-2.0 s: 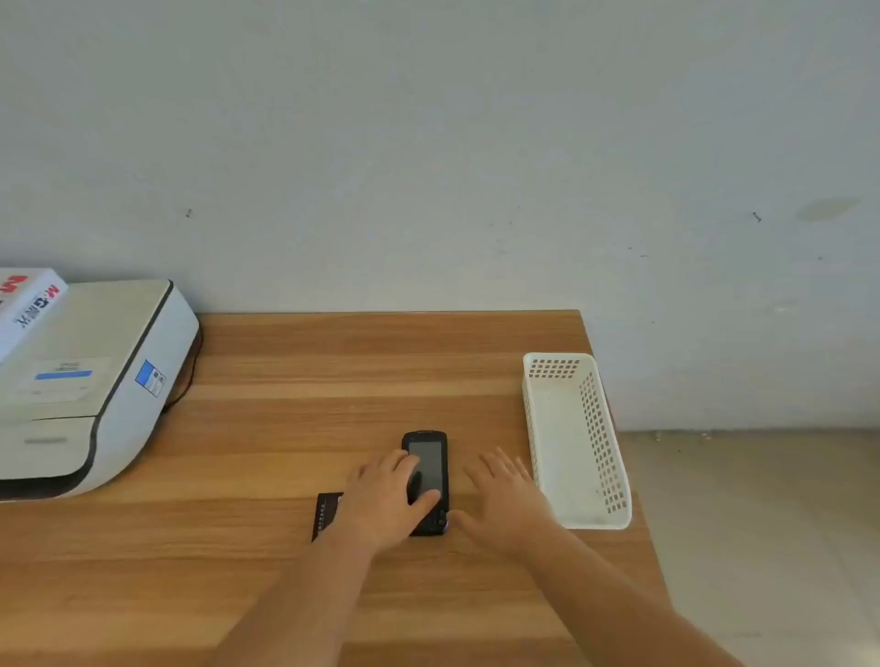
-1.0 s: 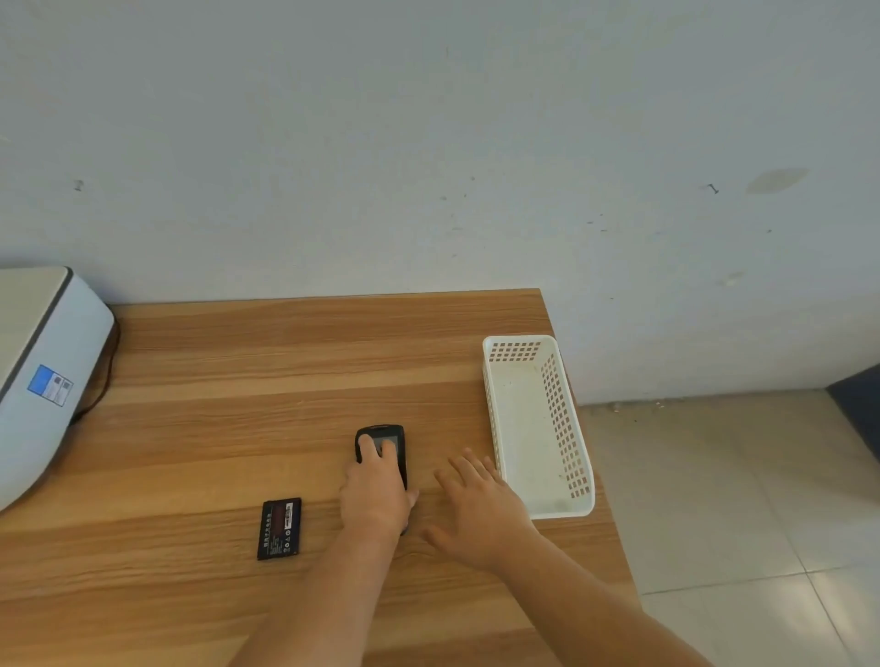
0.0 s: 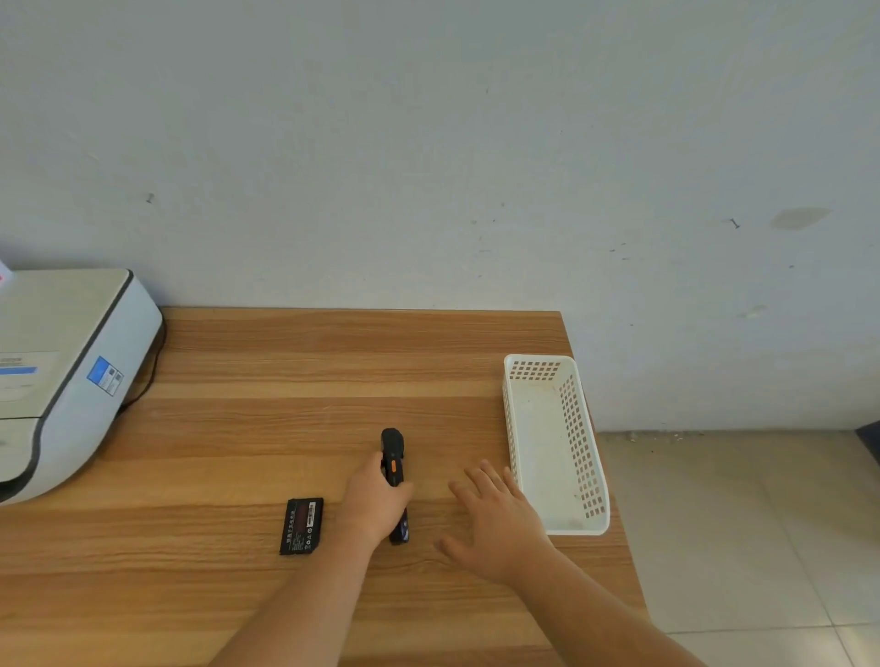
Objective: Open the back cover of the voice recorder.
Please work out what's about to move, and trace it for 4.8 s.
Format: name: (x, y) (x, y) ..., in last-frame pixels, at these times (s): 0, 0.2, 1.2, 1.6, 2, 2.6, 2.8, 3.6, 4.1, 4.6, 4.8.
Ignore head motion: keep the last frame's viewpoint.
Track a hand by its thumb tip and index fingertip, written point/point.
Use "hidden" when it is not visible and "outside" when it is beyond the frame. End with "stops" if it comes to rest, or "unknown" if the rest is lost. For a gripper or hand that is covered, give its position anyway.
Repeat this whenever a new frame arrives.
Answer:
left hand: (408, 483)/(399, 466) (404, 480)/(399, 460) (400, 496)/(385, 484) (391, 495)/(371, 480) (393, 504)/(370, 471) (358, 514)/(350, 475) (361, 510)/(354, 473) (374, 460)/(377, 452) stops
right hand: (437, 534)/(450, 473) (436, 534)/(448, 474) (429, 532)/(443, 475) (429, 533)/(442, 478) (420, 535)/(433, 482) (380, 525)/(405, 477) (380, 519)/(405, 474) (407, 459)/(408, 453) (407, 470)/(406, 461) (403, 465)/(404, 455) (402, 462)/(403, 455)

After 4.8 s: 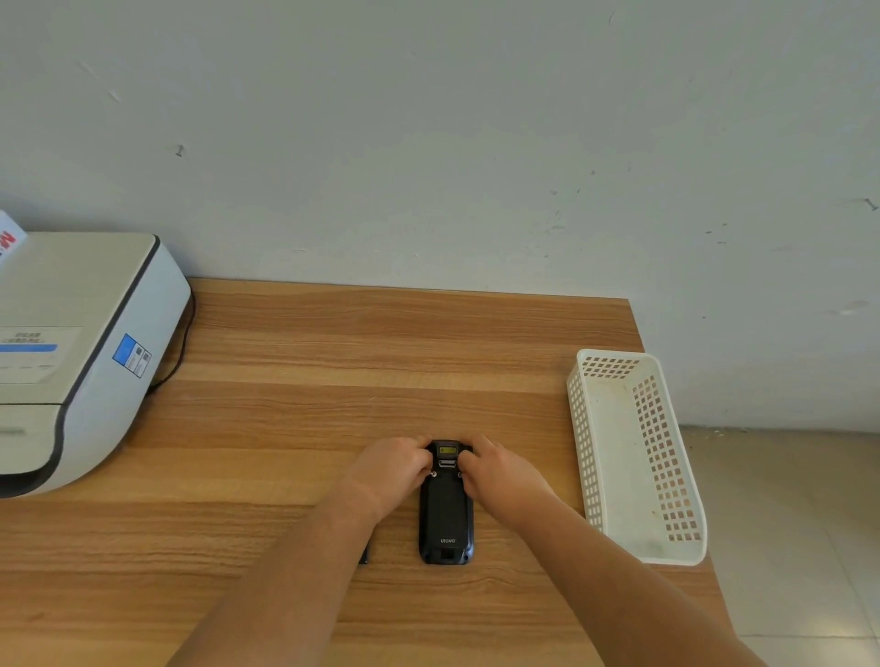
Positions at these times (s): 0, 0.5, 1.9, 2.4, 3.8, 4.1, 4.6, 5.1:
left hand: (431, 460)/(433, 458) (432, 460)/(432, 459) (428, 470)/(434, 464) (427, 466)/(432, 459) (424, 470)/(430, 455) (425, 470)/(430, 458) (423, 471)/(429, 460) (433, 515)/(414, 477)
right hand: (461, 467)/(460, 458) (475, 481)/(465, 465) (472, 488)/(466, 476) (481, 490)/(466, 474) (468, 491)/(463, 479) (470, 498)/(466, 482) (462, 472)/(460, 468) (462, 473)/(461, 480)

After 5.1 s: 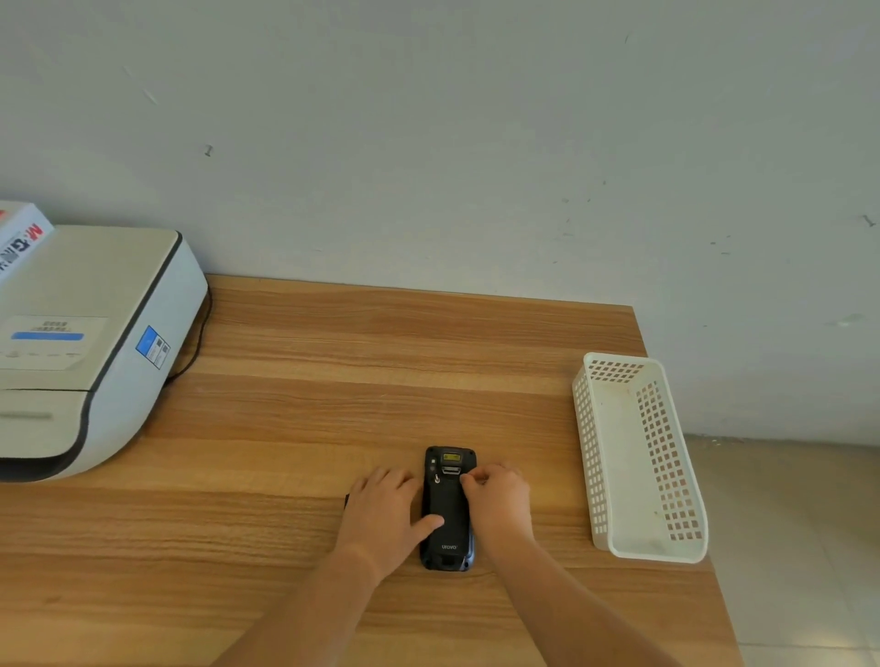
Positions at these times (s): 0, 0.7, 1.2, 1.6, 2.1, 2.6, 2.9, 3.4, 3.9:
black back cover: (450, 518) (450, 518) (450, 518) (450, 506) (448, 505) (447, 504) (444, 505) (444, 504) (456, 484)
left hand: (443, 509)/(424, 472) (442, 508)/(424, 480) (451, 519)/(425, 480) (456, 556)/(430, 499) (452, 555)/(427, 501) (424, 540)/(402, 474) (409, 530)/(394, 482) (404, 532)/(391, 492) (401, 527)/(392, 487)
right hand: (471, 470)/(469, 477) (470, 472)/(466, 486) (470, 483)/(471, 465) (434, 498)/(456, 460) (428, 501)/(454, 463) (429, 506)/(460, 457) (426, 513)/(461, 463) (429, 515)/(459, 470) (442, 488)/(469, 442)

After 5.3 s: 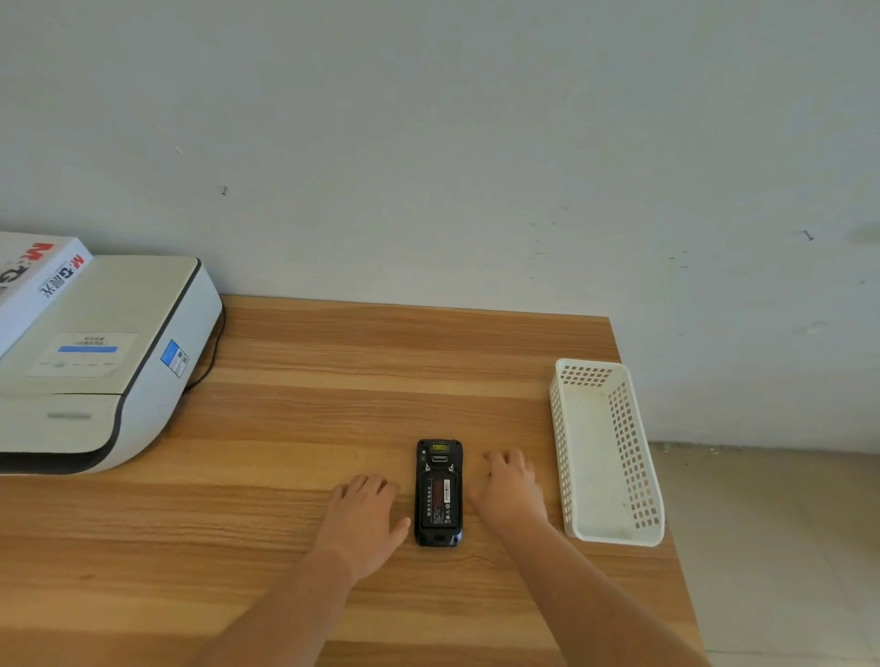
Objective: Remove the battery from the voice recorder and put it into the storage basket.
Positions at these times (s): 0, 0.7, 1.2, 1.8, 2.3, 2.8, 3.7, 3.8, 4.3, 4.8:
black labeled battery: (439, 499) (439, 499) (434, 500) (437, 497) (431, 491) (439, 496) (600, 449) (603, 453) (590, 457) (585, 460)
left hand: (409, 512)/(401, 477) (423, 528)/(410, 485) (432, 531)/(414, 488) (422, 532)/(404, 487) (390, 517)/(393, 478) (397, 520)/(398, 485) (456, 497)/(438, 466) (455, 498)/(435, 469) (448, 506)/(430, 475) (449, 505)/(431, 478)
right hand: (470, 478)/(486, 448) (438, 517)/(433, 472) (435, 519)/(437, 478) (429, 495)/(441, 467) (420, 506)/(446, 473) (426, 514)/(445, 484) (582, 456)/(609, 423) (585, 461)/(610, 429) (578, 465)/(596, 443) (572, 468)/(589, 450)

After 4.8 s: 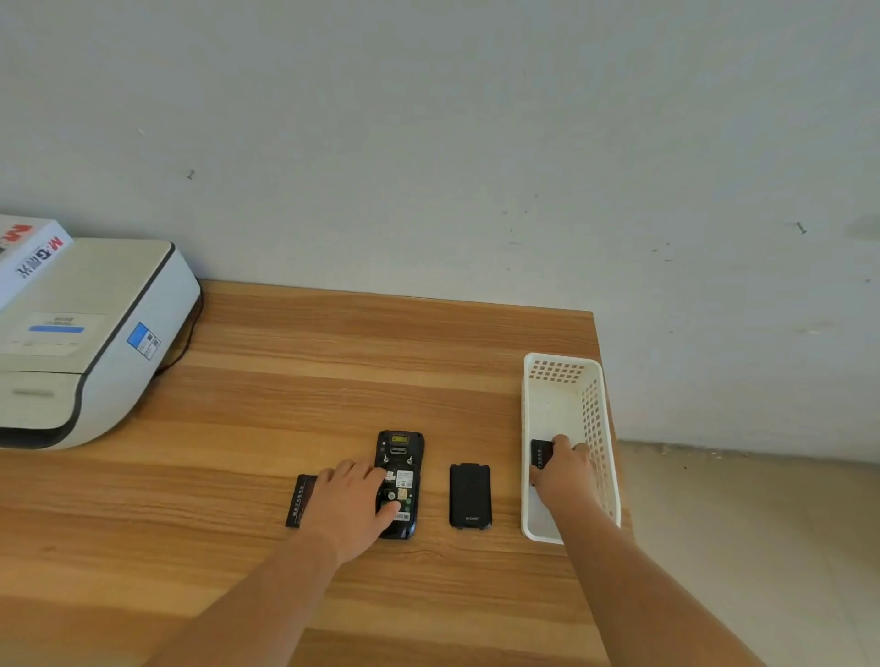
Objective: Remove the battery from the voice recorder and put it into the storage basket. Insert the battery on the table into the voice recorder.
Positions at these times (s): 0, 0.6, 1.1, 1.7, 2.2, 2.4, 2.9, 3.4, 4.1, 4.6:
black labeled battery: (303, 501) (303, 501) (303, 501) (307, 502) (309, 505) (311, 503) (382, 496) (391, 499) stops
left hand: (398, 497)/(385, 469) (388, 481)/(378, 452) (322, 489)/(317, 458) (308, 523)/(315, 465) (302, 525)/(318, 465) (310, 527)/(322, 464) (380, 516)/(394, 458) (391, 524)/(401, 472) (390, 503)/(395, 466) (361, 519)/(386, 497)
right hand: (532, 466)/(553, 448) (489, 418)/(507, 397) (394, 493)/(413, 452) (397, 500)/(416, 458) (417, 498)/(434, 463) (417, 498)/(432, 464) (434, 501)/(450, 468) (437, 504)/(450, 474) (435, 503)/(443, 475) (419, 532)/(403, 501)

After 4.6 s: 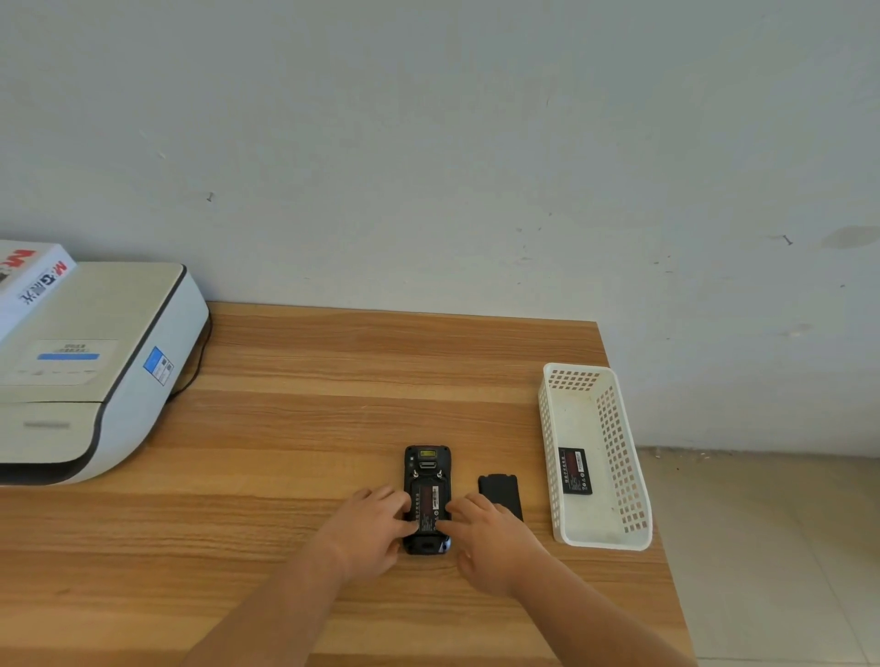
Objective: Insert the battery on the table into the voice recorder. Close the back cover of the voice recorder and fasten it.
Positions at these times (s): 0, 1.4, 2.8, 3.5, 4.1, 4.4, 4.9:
black back cover: (500, 499) (500, 499) (475, 485) (423, 487) (421, 492) (422, 498) (425, 502)
left hand: (400, 536)/(421, 513) (417, 480)/(407, 478) (398, 484)/(389, 495) (382, 493)/(380, 495) (380, 498)/(374, 507) (375, 494)/(370, 504) (391, 493)/(381, 489)
right hand: (460, 545)/(439, 516) (436, 489)/(447, 482) (460, 486)/(482, 455) (409, 499)/(432, 462) (408, 493)/(430, 456) (424, 496)/(431, 453) (427, 505)/(423, 460)

